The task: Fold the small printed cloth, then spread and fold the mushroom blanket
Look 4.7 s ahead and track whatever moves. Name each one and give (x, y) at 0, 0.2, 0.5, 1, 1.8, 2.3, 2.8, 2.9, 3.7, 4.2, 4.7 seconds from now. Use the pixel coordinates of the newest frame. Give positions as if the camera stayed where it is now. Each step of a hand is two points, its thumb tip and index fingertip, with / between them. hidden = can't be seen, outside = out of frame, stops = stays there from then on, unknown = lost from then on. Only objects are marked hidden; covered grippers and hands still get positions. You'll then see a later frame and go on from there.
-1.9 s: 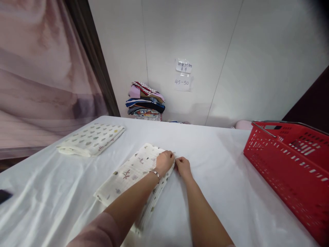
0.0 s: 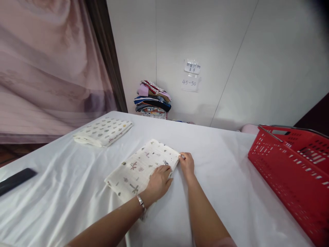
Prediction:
small cream cloth with animal and tree print: (145, 169) (145, 170) (145, 169) (144, 171) (147, 174) (148, 172) (147, 170) (146, 162) (147, 160) stops
left hand: (171, 179)/(173, 173) (171, 179)/(174, 173) (171, 180)/(174, 174) (168, 174)/(171, 171) (166, 158)/(163, 150) (147, 178)/(147, 168) (127, 160)/(124, 159) (128, 153)/(125, 150) (145, 181)/(147, 178) (151, 174)/(152, 173) (150, 174)/(155, 169)
right hand: (181, 156)/(179, 154) (182, 156)/(180, 155) (182, 156)/(181, 153) (171, 160)/(169, 155) (172, 160)/(172, 154) (173, 159)/(172, 154) (175, 158)/(174, 154) (175, 159)/(174, 155) (175, 158)/(174, 155) (171, 162)/(169, 159) (169, 165)/(166, 163)

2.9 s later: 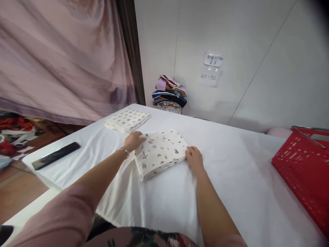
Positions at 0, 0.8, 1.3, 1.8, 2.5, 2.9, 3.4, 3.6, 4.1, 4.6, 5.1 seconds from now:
left hand: (145, 140)/(143, 138) (159, 166)/(161, 164) (164, 161)/(165, 161) (163, 161)/(168, 157) (164, 158)/(167, 156) (165, 158)/(167, 157) (167, 159)/(167, 161) (167, 160)/(167, 163) (168, 162)/(169, 164) (167, 164)/(170, 165) (151, 169)/(153, 171)
right hand: (187, 151)/(187, 148) (187, 151)/(186, 148) (183, 154)/(182, 150) (181, 156)/(179, 154) (182, 158)/(179, 156) (180, 156)/(178, 155) (181, 156)/(177, 155) (181, 156)/(177, 156) (182, 157)/(178, 155) (185, 154)/(182, 151) (187, 153)/(183, 150)

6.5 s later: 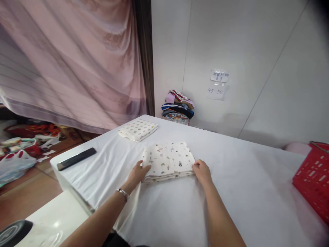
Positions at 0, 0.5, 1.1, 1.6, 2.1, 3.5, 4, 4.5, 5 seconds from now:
left hand: (151, 164)/(143, 161) (155, 157)/(148, 154) (156, 155)/(149, 150) (147, 163)/(145, 159) (145, 170)/(148, 167) (148, 169)/(151, 169) stops
right hand: (195, 166)/(194, 166) (195, 172)/(193, 163) (195, 172)/(198, 162) (193, 165)/(193, 158) (173, 175)/(169, 173) (160, 170)/(159, 172) (161, 171)/(157, 168) (158, 172)/(156, 170) (165, 177)/(161, 171)

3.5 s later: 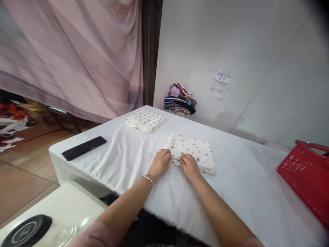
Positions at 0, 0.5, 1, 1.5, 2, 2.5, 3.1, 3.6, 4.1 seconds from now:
right hand: (181, 159)/(179, 161) (182, 160)/(177, 158) (179, 161)/(176, 159) (186, 165)/(182, 160) (218, 172)/(213, 167) (215, 165)/(216, 172) (213, 168)/(217, 172) (212, 168)/(217, 170) (211, 169)/(216, 171)

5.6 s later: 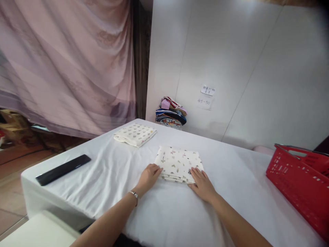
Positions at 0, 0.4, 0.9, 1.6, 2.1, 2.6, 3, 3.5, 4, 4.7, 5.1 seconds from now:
small cream cloth with animal and tree print: (178, 163) (182, 167) (190, 176) (187, 172) stops
left hand: (161, 169)/(160, 174) (166, 177)/(162, 173) (159, 172)/(160, 164) (159, 168)/(164, 164) (159, 169)/(167, 163) (159, 169)/(166, 163) (159, 169)/(166, 164) (160, 168)/(167, 164) stops
right hand: (190, 184)/(190, 171) (203, 183)/(197, 174) (201, 188)/(193, 181) (186, 202)/(182, 189) (186, 176)/(186, 167) (187, 161)/(189, 154) (190, 159)/(191, 153) (191, 158)/(193, 153) (174, 182)/(175, 169) (210, 176)/(204, 171) (220, 173)/(216, 175)

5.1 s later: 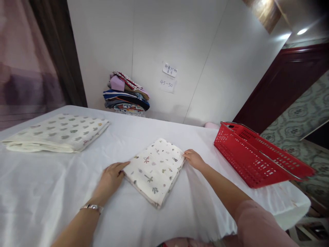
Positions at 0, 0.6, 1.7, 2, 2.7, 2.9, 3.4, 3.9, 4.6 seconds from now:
left hand: (121, 171)/(129, 163) (121, 171)/(129, 163) (122, 174)/(131, 164) (121, 175)/(128, 163) (131, 174)/(137, 170) (135, 174)/(138, 172) (134, 173)/(138, 173) (131, 170)/(135, 169) (125, 169)/(127, 162)
right hand: (186, 156)/(182, 158) (185, 157)/(183, 158) (166, 179)/(159, 172) (152, 213)/(144, 197) (147, 184)/(143, 173) (146, 154)/(146, 144) (160, 146)/(162, 141) (167, 147)/(168, 143) (170, 148)/(173, 145)

